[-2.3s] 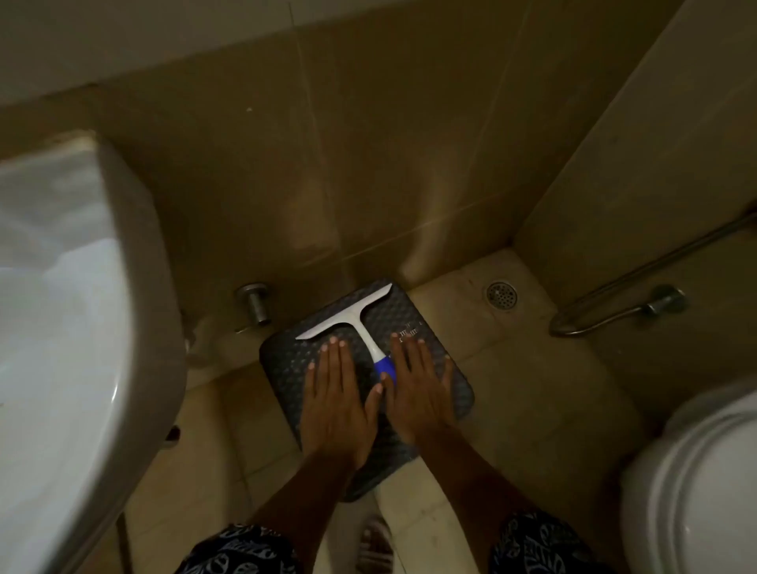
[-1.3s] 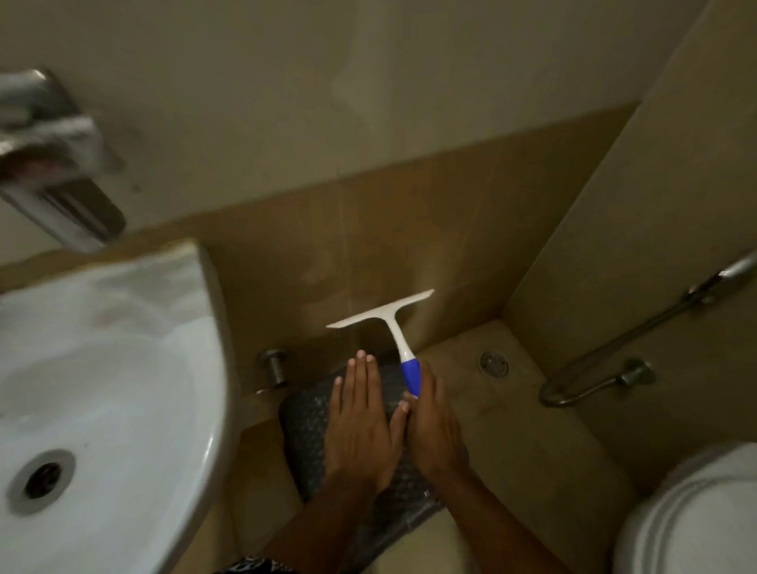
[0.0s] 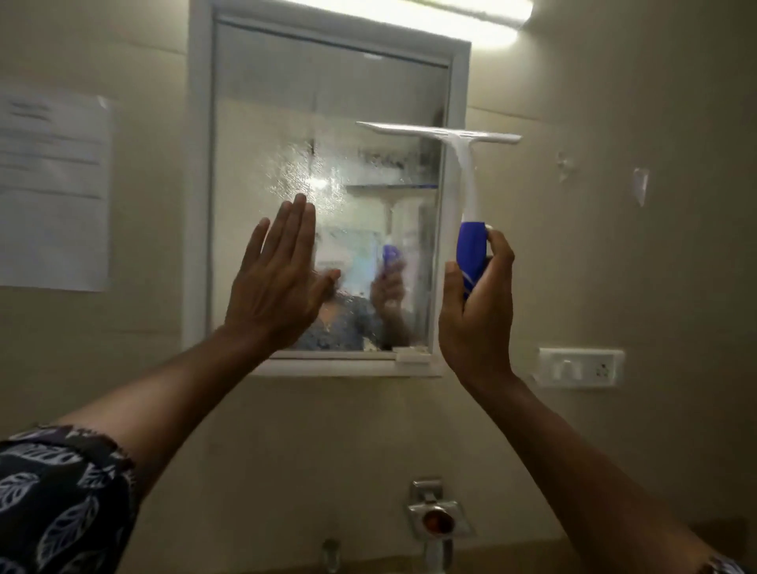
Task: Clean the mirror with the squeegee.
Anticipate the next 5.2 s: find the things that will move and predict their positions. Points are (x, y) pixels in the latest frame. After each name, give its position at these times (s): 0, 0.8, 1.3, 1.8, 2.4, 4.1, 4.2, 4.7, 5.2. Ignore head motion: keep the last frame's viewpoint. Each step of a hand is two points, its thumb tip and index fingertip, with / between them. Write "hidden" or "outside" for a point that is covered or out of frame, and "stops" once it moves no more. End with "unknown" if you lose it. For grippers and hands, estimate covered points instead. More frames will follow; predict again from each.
white and blue squeegee: (471, 211) (291, 86) (278, 57) (278, 62) (280, 72) (283, 346) (281, 353) (356, 60) (379, 49)
left hand: (331, 264)/(299, 205) (205, 237)/(196, 139) (204, 238)/(202, 142) (202, 239)/(201, 141) (204, 242)/(205, 141) (204, 205)/(246, 147) (204, 207)/(247, 151) (221, 206)/(249, 148) (215, 203)/(247, 148)
right hand: (446, 259)/(479, 225) (286, 121)/(297, 88) (266, 104)/(275, 72) (270, 113)/(283, 52) (273, 119)/(286, 60) (255, 389)/(300, 336) (257, 382)/(294, 331) (349, 87)/(361, 45) (374, 68)/(379, 47)

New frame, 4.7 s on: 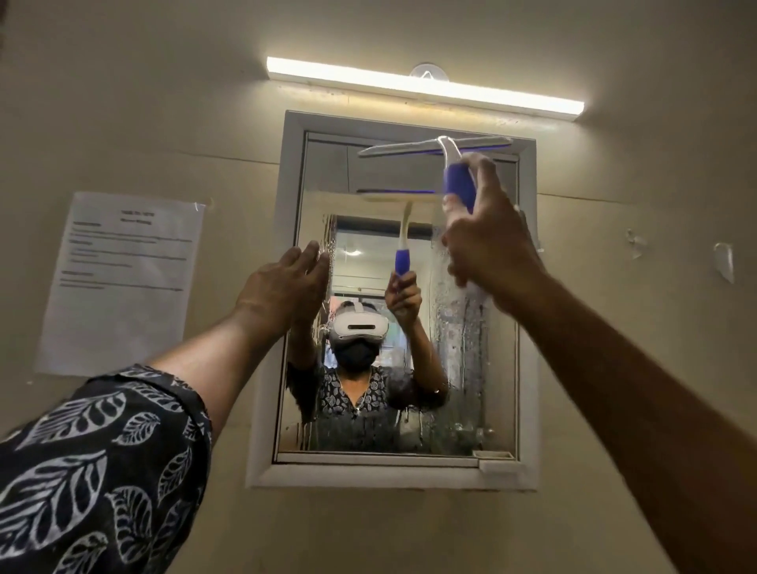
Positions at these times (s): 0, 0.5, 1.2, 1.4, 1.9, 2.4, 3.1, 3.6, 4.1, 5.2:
white and blue squeegee: (455, 169) (465, 154) (487, 312) (486, 332) (487, 413) (513, 305) (486, 163) (486, 181) (478, 294) (485, 479)
left hand: (297, 298)/(328, 242) (292, 295)/(325, 243) (303, 299)/(326, 251) (301, 303)/(326, 253) (300, 306)/(325, 252) (292, 311)/(327, 252) (292, 306)/(328, 251) (290, 307)/(327, 250) (297, 305)/(327, 249) (288, 312)/(326, 250)
right hand: (447, 193)/(456, 154) (458, 170)/(460, 151) (483, 336)/(484, 301) (480, 354)/(484, 323) (482, 444)/(485, 402) (510, 324)/(511, 284) (481, 180)/(487, 147) (479, 200)/(488, 189) (461, 329)/(487, 271) (462, 508)/(496, 437)

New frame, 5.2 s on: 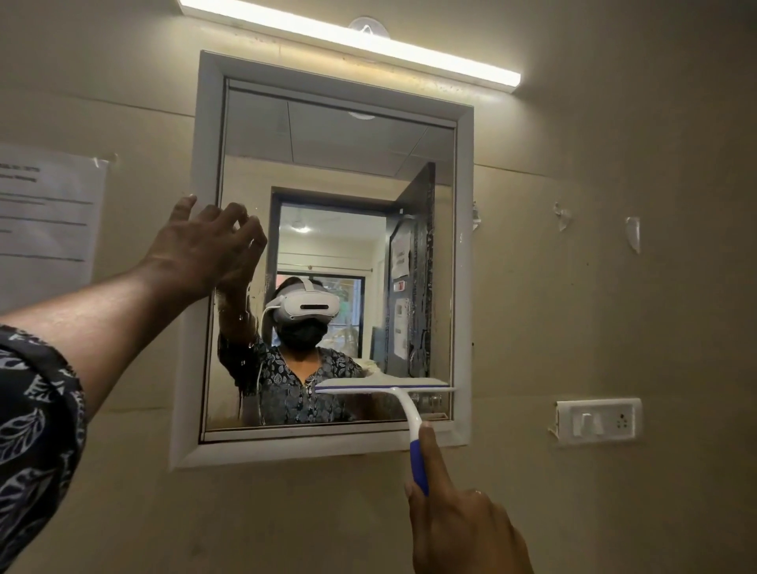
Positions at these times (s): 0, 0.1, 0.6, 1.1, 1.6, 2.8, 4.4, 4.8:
white and blue squeegee: (415, 438) (417, 433) (418, 121) (399, 160) (411, 349) (407, 190) (306, 139) (289, 324)
left hand: (211, 282)/(254, 214) (216, 281)/(254, 214) (214, 283)/(255, 215) (212, 277)/(255, 214) (205, 281)/(253, 214) (209, 278)/(252, 215) (190, 279)/(218, 188) (195, 290)/(203, 187)
right hand: (393, 467)/(427, 397) (394, 453)/(420, 383) (408, 143)/(427, 95) (389, 189)/(402, 152) (382, 392)/(418, 327) (392, 214)/(405, 175) (291, 170)/(304, 127) (257, 389)/(300, 323)

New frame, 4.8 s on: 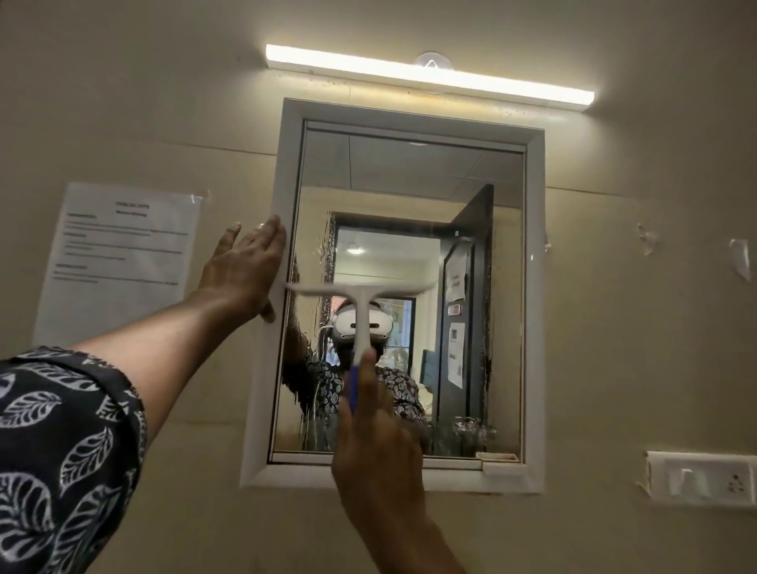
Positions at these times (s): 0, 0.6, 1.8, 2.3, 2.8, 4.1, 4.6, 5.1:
white and blue squeegee: (358, 353) (388, 382) (369, 241) (361, 395) (380, 373) (371, 227) (358, 418) (359, 409)
left hand: (270, 315)/(281, 220) (259, 300)/(279, 214) (262, 309)/(280, 222) unknown
right hand: (326, 416)/(371, 353) (359, 410)/(385, 342) (343, 284)/(370, 219) (347, 440)/(346, 375) (344, 408)/(362, 349) (347, 296)/(352, 211) (334, 487)/(333, 397) (363, 443)/(346, 318)

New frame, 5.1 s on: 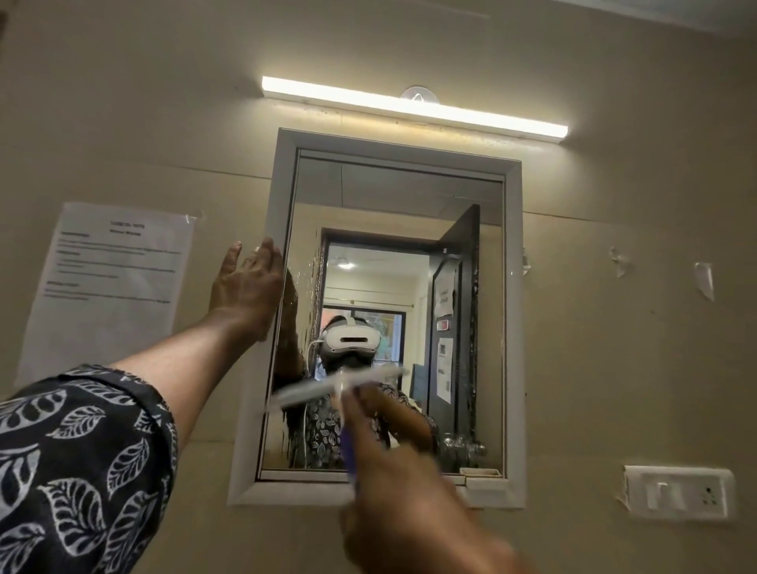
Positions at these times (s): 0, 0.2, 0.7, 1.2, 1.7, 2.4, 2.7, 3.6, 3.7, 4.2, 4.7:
white and blue squeegee: (347, 426) (376, 254) (367, 190) (363, 249) (360, 395) (403, 239) (416, 177) (420, 274) (420, 284) (413, 428) (450, 294)
right hand: (350, 459)/(335, 339) (376, 304)/(380, 207) (356, 233)/(366, 198) (335, 306)/(370, 245) (337, 468)/(355, 362) (398, 275)/(402, 211) (411, 214)/(418, 161) (404, 336)/(431, 237) (397, 352)/(432, 248) (401, 508)/(426, 389) (438, 326)/(442, 266)

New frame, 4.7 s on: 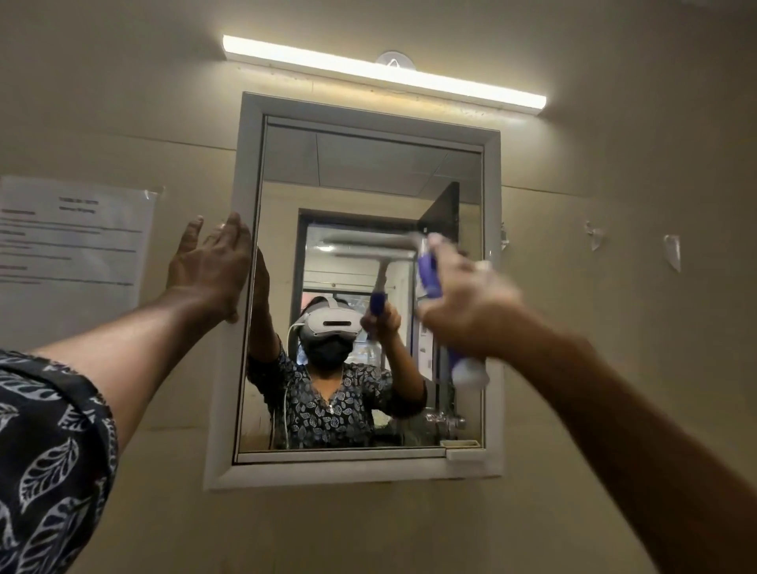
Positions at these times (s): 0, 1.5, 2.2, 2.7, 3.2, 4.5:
white and blue squeegee: (427, 266) (449, 258) (449, 336) (448, 415) (441, 257) (330, 366)
right hand: (415, 299)/(418, 237) (435, 303)/(452, 232) (431, 383)/(443, 305) (427, 482)/(448, 385) (417, 281)/(437, 215) (309, 386)/(338, 329)

